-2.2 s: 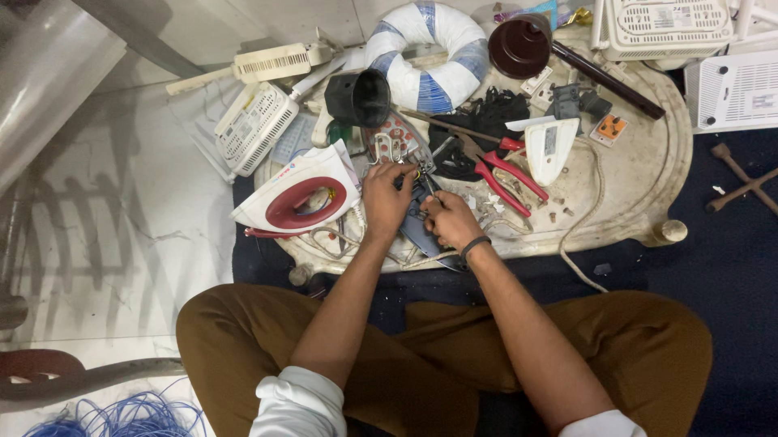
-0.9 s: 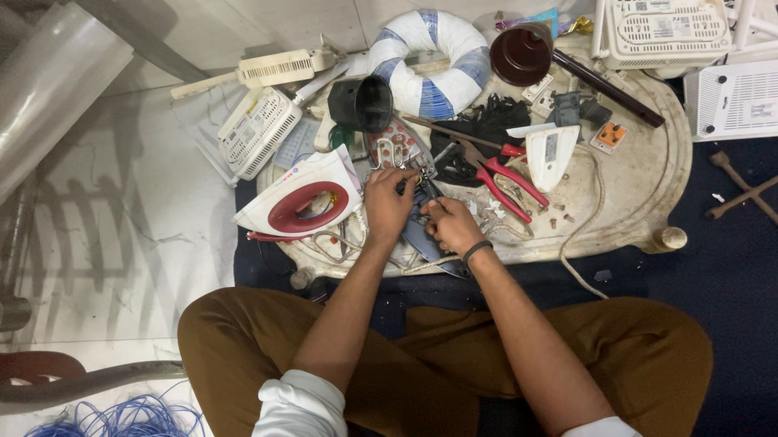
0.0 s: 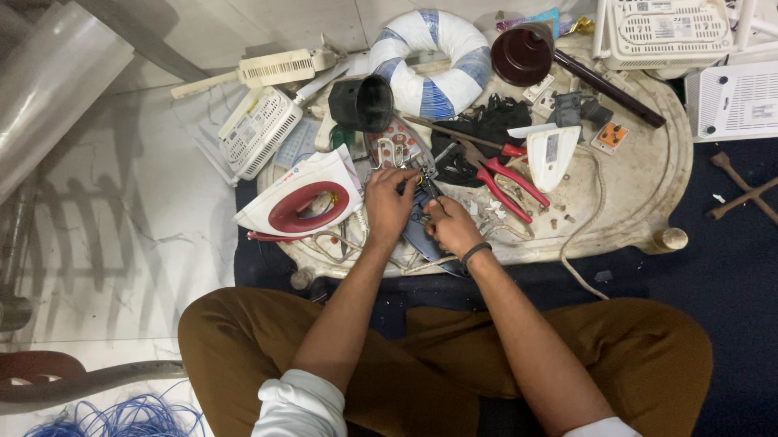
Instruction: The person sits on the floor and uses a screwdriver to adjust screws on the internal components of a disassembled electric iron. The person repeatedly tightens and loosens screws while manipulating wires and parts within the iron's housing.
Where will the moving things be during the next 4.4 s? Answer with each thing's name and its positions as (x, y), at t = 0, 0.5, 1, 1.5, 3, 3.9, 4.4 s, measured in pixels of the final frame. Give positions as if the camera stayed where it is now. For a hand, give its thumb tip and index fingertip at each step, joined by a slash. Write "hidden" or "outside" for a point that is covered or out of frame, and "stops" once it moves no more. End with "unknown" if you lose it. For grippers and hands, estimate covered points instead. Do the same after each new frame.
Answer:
right hand: (431, 201)/(425, 214) (431, 199)/(422, 213) (421, 204)/(425, 213) (433, 201)/(423, 214) (434, 206)/(449, 202) (438, 200)/(430, 212) (441, 203)/(454, 197)

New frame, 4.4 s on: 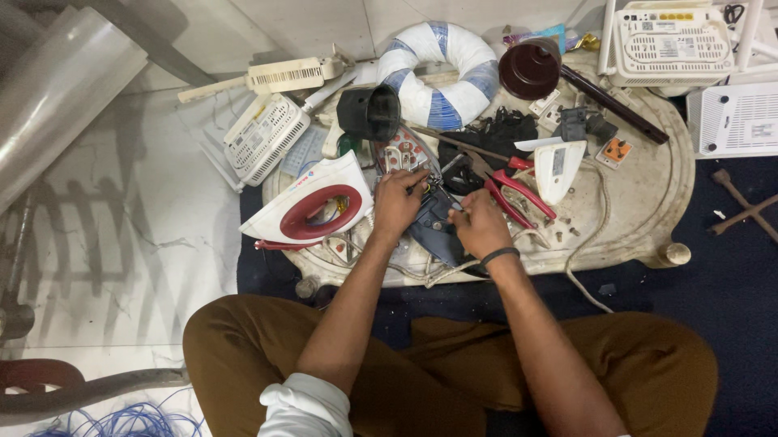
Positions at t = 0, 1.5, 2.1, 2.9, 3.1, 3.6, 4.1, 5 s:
right hand: (451, 209)/(464, 203) (453, 206)/(464, 211) (453, 212)/(466, 206) (451, 205)/(463, 219) (453, 218)/(460, 214) (459, 215)/(472, 204) (451, 203)/(465, 219) (455, 202)/(463, 217)

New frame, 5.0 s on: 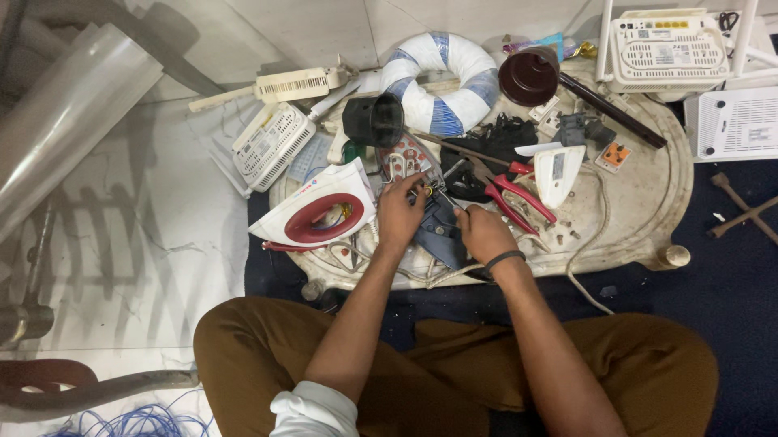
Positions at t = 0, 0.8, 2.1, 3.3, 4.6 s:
green-handled screwdriver: (458, 210) (453, 227) (448, 222) (455, 218) (457, 218)
left hand: (424, 189)/(422, 172) (428, 193)/(427, 188) (428, 189)/(427, 186) stops
right hand: (457, 209)/(466, 224) (449, 225)/(453, 247) (448, 223)/(450, 243) (446, 224)/(457, 232) (452, 222)/(463, 216)

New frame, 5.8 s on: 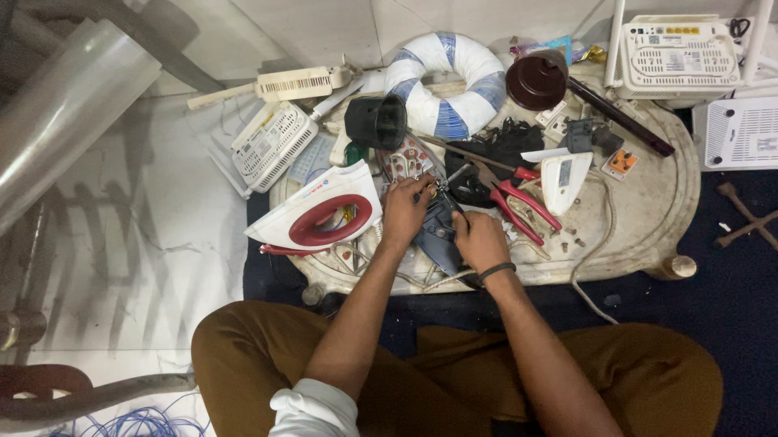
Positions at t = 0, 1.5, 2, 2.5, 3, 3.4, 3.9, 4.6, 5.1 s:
right hand: (453, 213)/(460, 225) (461, 217)/(471, 213) (454, 216)/(468, 217) (454, 217)/(467, 214) (447, 218)/(457, 215) (447, 216)/(457, 214) (450, 214)/(458, 212) (447, 219)/(453, 214) (450, 213)/(450, 211)

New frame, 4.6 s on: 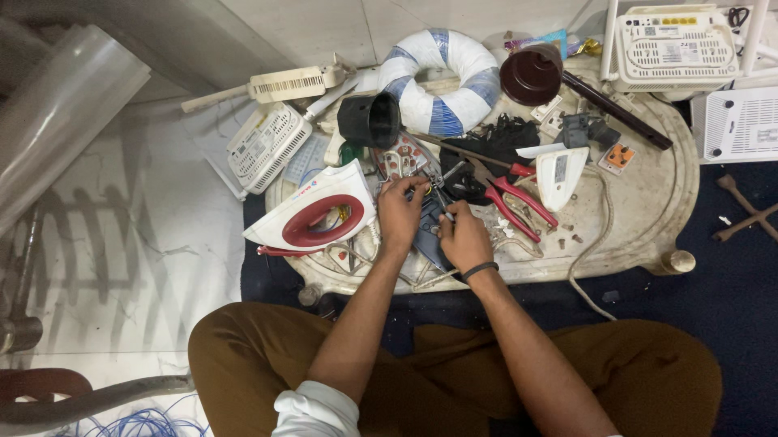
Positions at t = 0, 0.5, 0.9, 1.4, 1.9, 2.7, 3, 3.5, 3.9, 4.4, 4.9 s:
right hand: (443, 217)/(448, 213) (445, 212)/(445, 210) (445, 224)/(447, 207) (446, 220)/(458, 211) (449, 215)/(454, 214) (446, 217)/(454, 214) (446, 214)/(449, 217) (450, 212)/(442, 221) (443, 220)/(458, 216) (441, 218)/(446, 224) (447, 210)/(438, 227)

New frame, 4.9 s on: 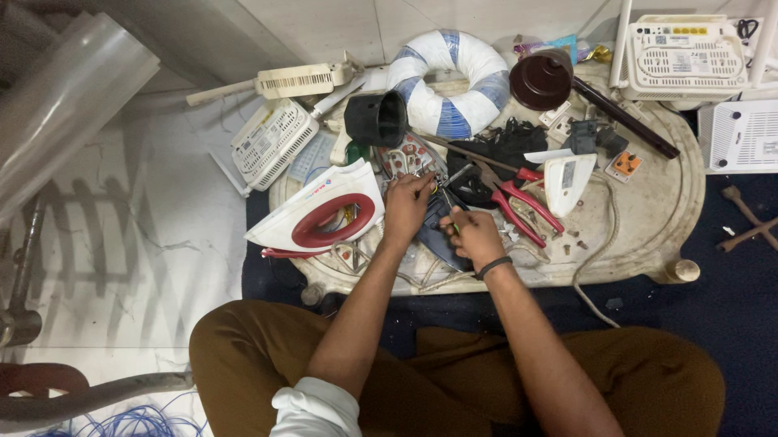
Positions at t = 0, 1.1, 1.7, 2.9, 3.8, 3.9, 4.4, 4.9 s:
right hand: (453, 209)/(443, 226) (459, 221)/(468, 217) (458, 216)/(459, 226) (452, 214)/(451, 230) stops

